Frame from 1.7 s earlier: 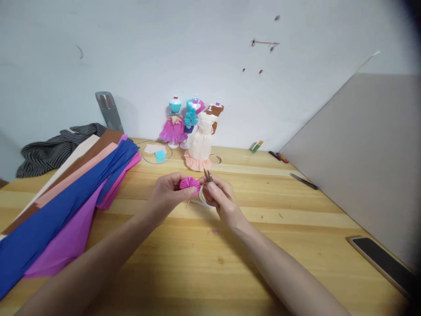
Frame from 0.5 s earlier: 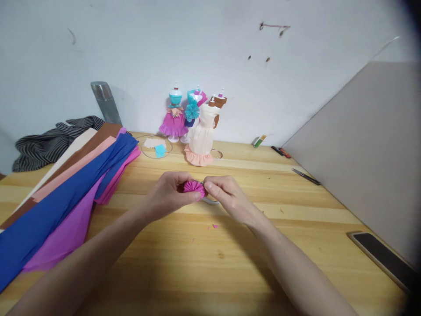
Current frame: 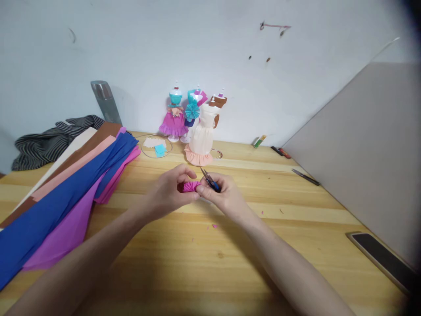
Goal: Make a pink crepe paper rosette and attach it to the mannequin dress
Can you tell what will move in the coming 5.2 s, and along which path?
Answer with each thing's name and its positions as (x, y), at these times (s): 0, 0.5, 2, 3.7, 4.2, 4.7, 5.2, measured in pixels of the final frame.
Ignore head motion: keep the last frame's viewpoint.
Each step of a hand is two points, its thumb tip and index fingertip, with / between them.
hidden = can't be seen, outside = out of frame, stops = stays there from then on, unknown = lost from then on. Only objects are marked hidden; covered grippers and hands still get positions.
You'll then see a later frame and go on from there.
pink crepe paper rosette: (191, 187) (193, 176) (200, 176) (192, 175) stops
blue-handled thread snips: (211, 181) (213, 178) (219, 174) hidden (205, 181) (204, 181) (208, 183)
left hand: (199, 195)/(196, 182) (199, 182)/(197, 180) (199, 180)/(195, 180) (191, 173)/(191, 180) (194, 177)/(193, 182) stops
right hand: (195, 185)/(207, 194) (198, 181)/(205, 190) (201, 177)/(207, 183) unknown

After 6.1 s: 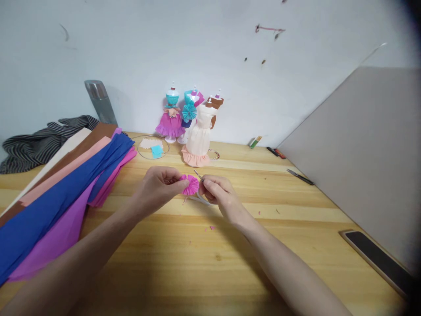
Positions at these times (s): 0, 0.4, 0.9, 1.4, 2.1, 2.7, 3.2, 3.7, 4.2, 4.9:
blue-handled thread snips: (201, 180) (206, 189) (201, 184) (208, 180) (214, 178) stops
left hand: (189, 183)/(186, 191) (190, 182)/(187, 187) (189, 183)/(185, 189) (191, 187)/(187, 194) (196, 185)/(194, 180) (197, 194)/(191, 198) (193, 189)/(191, 192) (197, 183)/(195, 184) (200, 192)/(194, 193) (201, 194)/(192, 196)
right hand: (203, 181)/(205, 197) (203, 184)/(211, 200) (201, 183)/(205, 200) (194, 187)/(199, 191) (198, 182)/(206, 189) (196, 183)/(198, 184) (196, 184)/(203, 190) (194, 185)/(200, 191) (199, 183)/(202, 190) (203, 185)/(201, 188)

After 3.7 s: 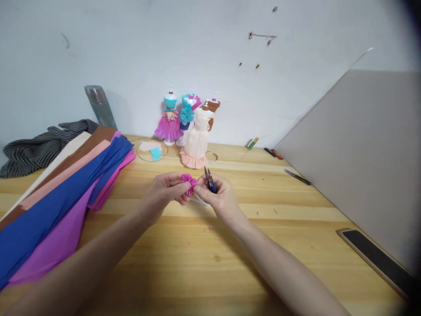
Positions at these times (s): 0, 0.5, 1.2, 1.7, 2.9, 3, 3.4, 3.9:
pink crepe paper rosette: (189, 184) (190, 189) (192, 192) (191, 194) (180, 175) (182, 177) (184, 179) (185, 180)
blue-handled thread snips: (210, 181) (212, 180) (211, 178) (211, 182) (200, 189) (200, 189) (199, 192) (199, 193)
left hand: (194, 184)/(193, 186) (198, 193)/(192, 194) (199, 195)/(190, 197) (201, 198)/(191, 199) (186, 174)/(185, 176) (188, 175)/(186, 179) (189, 177)/(186, 185) (191, 180)/(188, 187)
right hand: (192, 187)/(198, 192) (196, 185)/(200, 191) (200, 186)/(199, 189) (196, 188)/(199, 192) (200, 181)/(191, 193) (199, 182)/(190, 193) (197, 182)/(190, 196) (196, 183)/(193, 197)

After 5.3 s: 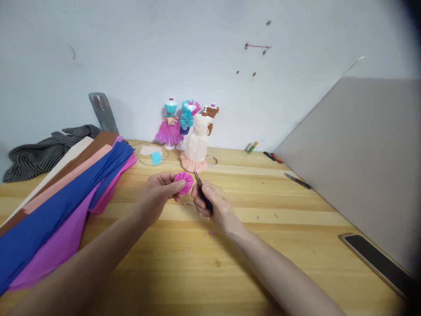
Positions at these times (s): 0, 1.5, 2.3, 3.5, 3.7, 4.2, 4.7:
right hand: (201, 184)/(195, 196) (197, 187)/(194, 202) (203, 183)/(198, 197) (201, 184)/(203, 201) (203, 183)/(203, 201) (200, 187)/(199, 203) (203, 183)/(204, 200)

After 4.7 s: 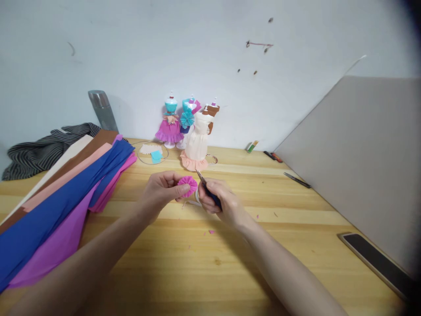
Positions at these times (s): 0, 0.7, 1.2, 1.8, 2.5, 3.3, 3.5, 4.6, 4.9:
pink crepe paper rosette: (187, 186) (191, 193) (191, 193) (191, 194) (191, 193) (192, 194) (192, 194) (191, 189) (193, 187)
left hand: (194, 187)/(191, 187) (199, 196)/(196, 195) stops
right hand: (204, 182)/(204, 199) (204, 191)/(205, 206) (203, 191)/(205, 206) (202, 192)/(205, 207) (202, 191)/(205, 206) (201, 191)/(209, 206) (201, 191)/(210, 206) (192, 194)/(201, 200) (194, 190)/(201, 197)

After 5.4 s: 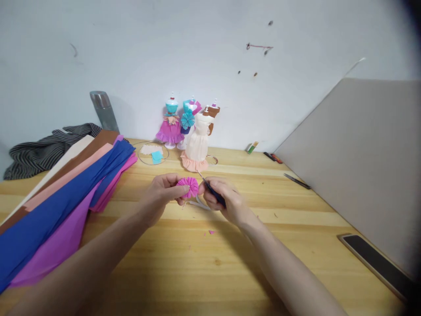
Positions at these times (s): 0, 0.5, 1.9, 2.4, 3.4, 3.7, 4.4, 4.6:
pink crepe paper rosette: (188, 188) (189, 188) (187, 188) (189, 194) (188, 194) (190, 190) (182, 176) (173, 173)
blue-handled thread snips: (212, 190) (208, 194) (205, 192) (205, 195) (204, 190) (207, 186) (211, 177) (201, 191)
left hand: (192, 189)/(189, 192) (192, 190)/(190, 195) (190, 191)/(188, 194) (191, 198)/(192, 199) (187, 198)/(179, 202) (188, 198)/(191, 185) (187, 184)/(183, 189) (177, 179)/(174, 184)
right hand: (208, 181)/(203, 195) (204, 186)/(205, 202) (202, 188)/(202, 205) (203, 191)/(201, 207) (189, 198)/(198, 200) (193, 194)/(200, 196) (199, 185)/(200, 184) (196, 197)/(199, 200)

